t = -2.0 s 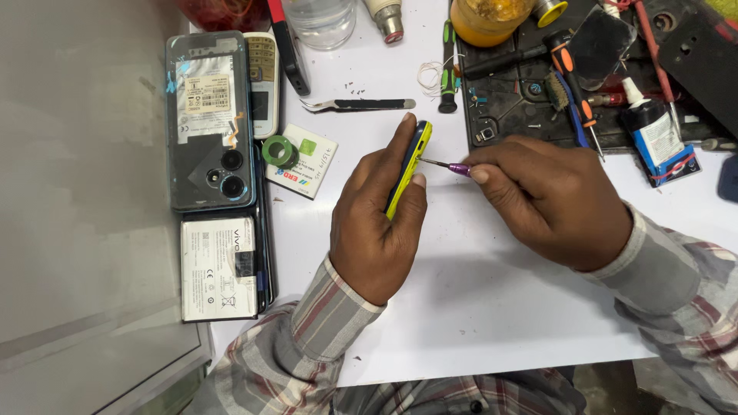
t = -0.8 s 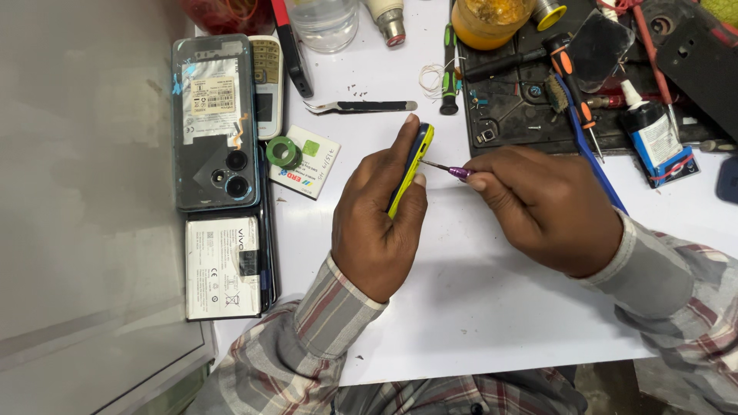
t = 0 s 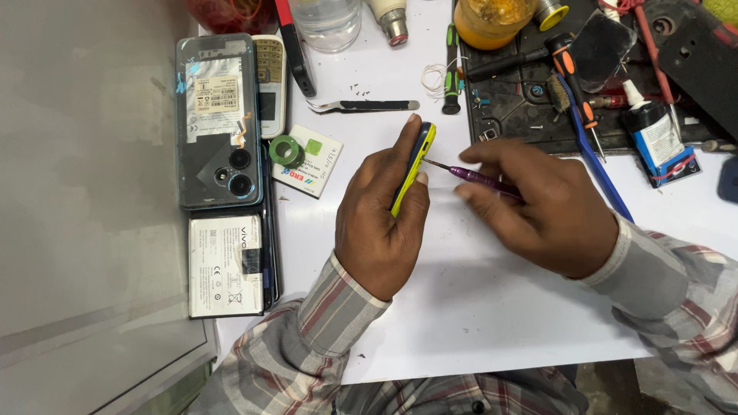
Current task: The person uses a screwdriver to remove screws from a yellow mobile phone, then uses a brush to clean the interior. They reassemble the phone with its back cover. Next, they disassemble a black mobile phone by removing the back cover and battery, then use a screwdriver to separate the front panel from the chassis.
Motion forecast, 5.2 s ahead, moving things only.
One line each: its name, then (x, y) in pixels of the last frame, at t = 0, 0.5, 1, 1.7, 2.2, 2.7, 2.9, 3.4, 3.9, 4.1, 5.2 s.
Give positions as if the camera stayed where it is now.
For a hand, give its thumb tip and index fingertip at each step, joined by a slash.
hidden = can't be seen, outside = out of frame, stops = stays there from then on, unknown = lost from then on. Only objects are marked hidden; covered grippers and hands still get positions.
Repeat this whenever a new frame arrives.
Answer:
yellow mobile phone: (414, 168) (415, 167) (409, 168) (402, 175) (403, 177) (402, 177) (406, 181) (412, 185) (413, 186) (416, 187) (409, 184)
purple screwdriver: (482, 179) (465, 172) (479, 177) (471, 187) (469, 192) (469, 194) (461, 196) (476, 211) (461, 204) (458, 208) (446, 205)
left hand: (421, 179)/(412, 116) (422, 179)/(414, 114) (418, 200)/(409, 110) (412, 212)/(424, 138) (414, 213)/(427, 137) (415, 211)/(424, 133) (414, 209)/(429, 140) (413, 215)/(430, 152) (414, 214)/(433, 154) (415, 216)/(438, 152) (413, 212)/(432, 150)
right hand: (468, 197)/(472, 160) (474, 177)/(482, 171) (476, 190)/(475, 166) (469, 199)/(472, 177) (467, 203)/(467, 181) (463, 203)/(467, 185) (465, 208)/(467, 190) (458, 226)/(470, 201) (463, 215)/(472, 205) (472, 204)/(465, 231) (468, 210)/(449, 209)

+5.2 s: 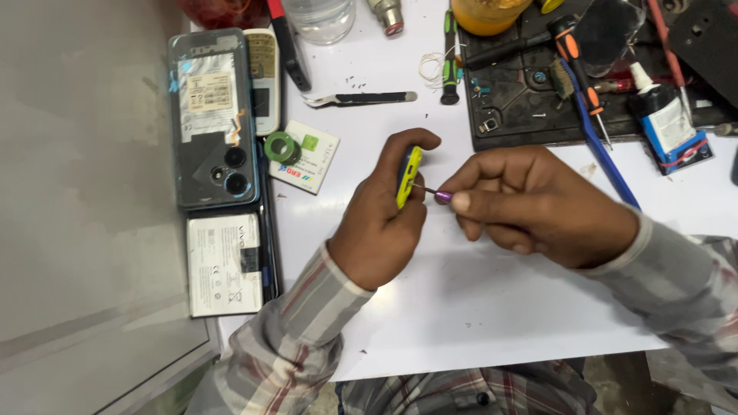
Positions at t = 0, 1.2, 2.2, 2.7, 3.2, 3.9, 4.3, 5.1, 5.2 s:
yellow mobile phone: (408, 178) (434, 186) (448, 204) stops
purple screwdriver: (447, 198) (600, 43) (546, 67) (509, 79) (480, 85) outside (612, 58) (557, 111) (531, 149)
left hand: (413, 206)/(431, 142) (444, 210)/(421, 156) (436, 229)/(435, 171) (441, 229)/(433, 174) (438, 226)/(430, 176) (438, 219)/(428, 176) (437, 219)/(427, 176) (443, 229)/(433, 175) (442, 230)/(435, 176)
right hand: (469, 202)/(450, 203) (577, 53)/(582, 46) (526, 81)/(536, 62) (495, 96)/(498, 75) (486, 101)/(488, 83) (575, 21)/(586, 45) (597, 77)/(599, 85) (544, 139)/(547, 128) (523, 170)/(518, 152)

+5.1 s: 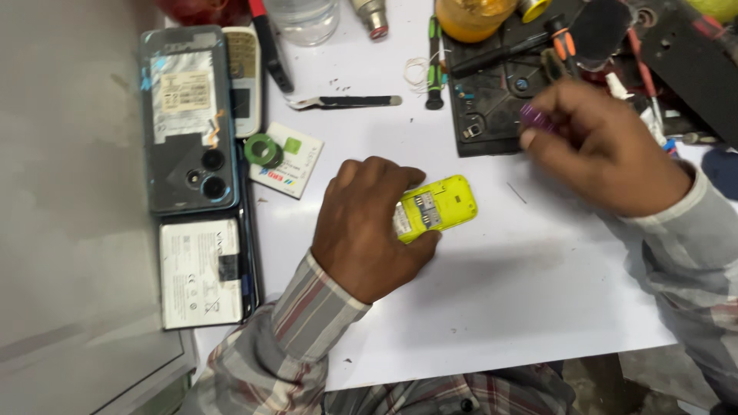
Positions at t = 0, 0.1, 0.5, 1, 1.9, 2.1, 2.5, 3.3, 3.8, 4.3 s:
yellow mobile phone: (431, 209) (432, 209) (434, 209) (433, 209) (433, 210) (433, 211) (432, 210) (434, 224) stops
purple screwdriver: (537, 119) (513, 155) (489, 167) (485, 165) (489, 176) (491, 173) (487, 162) (551, 127) (522, 156) (515, 155)
left hand: (427, 234)/(417, 180) (427, 235)/(419, 181) (429, 237)/(422, 188) (427, 237)/(422, 189) (428, 237)/(422, 189) (428, 237)/(422, 189) (428, 238)/(422, 188) (441, 249)/(439, 199) (435, 245)/(447, 191) (436, 245)/(447, 189)
right hand: (525, 145)/(528, 135) (506, 176)/(501, 158) (479, 187)/(472, 163) (477, 189)/(469, 168) (485, 192)/(469, 175) (485, 190)/(471, 171) (491, 186)/(473, 154) (534, 144)/(516, 127) (501, 176)/(497, 159) (494, 175)/(489, 159)

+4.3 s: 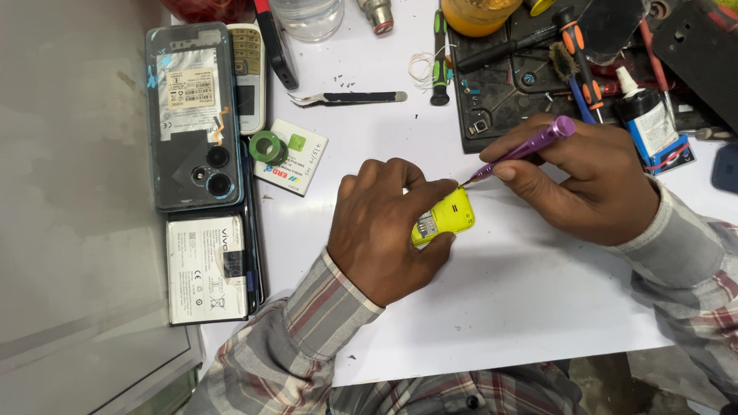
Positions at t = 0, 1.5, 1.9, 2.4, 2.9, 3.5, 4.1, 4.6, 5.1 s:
yellow mobile phone: (438, 219) (454, 212) (453, 211) (455, 216) (456, 216) (442, 208) stops
purple screwdriver: (521, 151) (515, 142) (518, 157) (503, 151) (503, 156) (478, 181) hidden hidden hidden
left hand: (441, 242)/(452, 186) (444, 184)/(462, 171) (467, 191)/(472, 169) (471, 184)/(471, 168) (474, 184)/(475, 166) (461, 211)/(451, 159) (460, 227)/(444, 189) (459, 227)/(440, 194) (460, 226)/(437, 195)
right hand: (499, 172)/(494, 155) (497, 170)/(487, 154) (477, 182)/(500, 173) (497, 170)/(487, 154) (497, 186)/(486, 126) (524, 179)/(483, 160) (514, 167)/(532, 163) (497, 177)/(487, 160) (489, 171)/(488, 163)

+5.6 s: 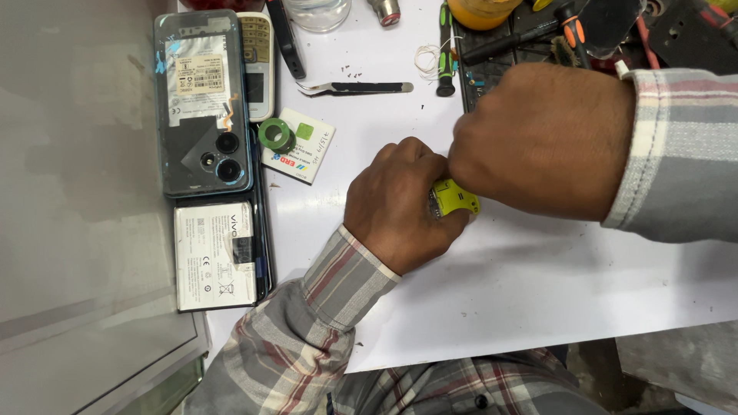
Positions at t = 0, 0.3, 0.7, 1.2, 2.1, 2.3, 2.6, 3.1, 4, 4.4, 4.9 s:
yellow mobile phone: (452, 199) (452, 197) (452, 201) (452, 200) (445, 200) (413, 200) (422, 207) (413, 230) (402, 228) (402, 226) (414, 220)
purple screwdriver: hidden hidden hidden hidden (484, 152) (530, 135) (525, 135) (496, 179) (475, 192) (479, 196) (476, 207)
left hand: (463, 215)/(446, 183) (463, 217)/(447, 181) (465, 215)/(442, 186) (465, 214)/(441, 185) (457, 212)/(433, 177) (450, 202)/(419, 178) (459, 174)/(429, 148) (423, 221)/(457, 159) (432, 224)/(444, 177) (426, 213)/(434, 183) (425, 218)/(434, 185)
right hand: (504, 167)/(515, 157) (514, 158)/(525, 157) (501, 164)/(511, 157) (488, 168)/(486, 157) (502, 167)/(506, 149) (514, 148)/(514, 118) (515, 138)/(514, 114) (494, 193)/(498, 168) (488, 208)/(480, 183) (487, 209)/(475, 189) (484, 218)/(475, 200)

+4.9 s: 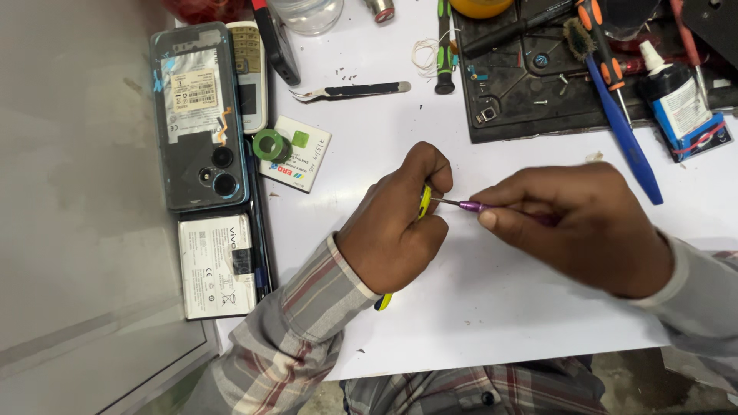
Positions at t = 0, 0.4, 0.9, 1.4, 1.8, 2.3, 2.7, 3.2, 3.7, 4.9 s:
yellow mobile phone: (415, 225) (414, 216) (453, 221) (496, 208) (497, 221) (433, 230) (417, 218) (411, 216) (409, 209) (421, 195)
purple screwdriver: (482, 209) (484, 209) (535, 220) (564, 230) (565, 260) (530, 199) (503, 172) (485, 185) (492, 188) (475, 197)
left hand: (427, 222)/(436, 188) (428, 221)/(429, 155) (463, 228)/(465, 172) (480, 223)/(491, 196) (464, 233)/(489, 212) (461, 240)/(486, 165) (431, 227)/(469, 158) (436, 235)/(461, 168) (448, 185)/(459, 164) (427, 206)/(438, 188)
right hand: (490, 220)/(482, 201) (504, 227)/(484, 213) (478, 221)/(475, 187) (507, 224)/(513, 191) (500, 226)/(511, 202) (487, 213)/(499, 147) (496, 187)/(501, 162) (492, 201)/(495, 181) (489, 198)/(493, 176) (492, 210)/(478, 210)

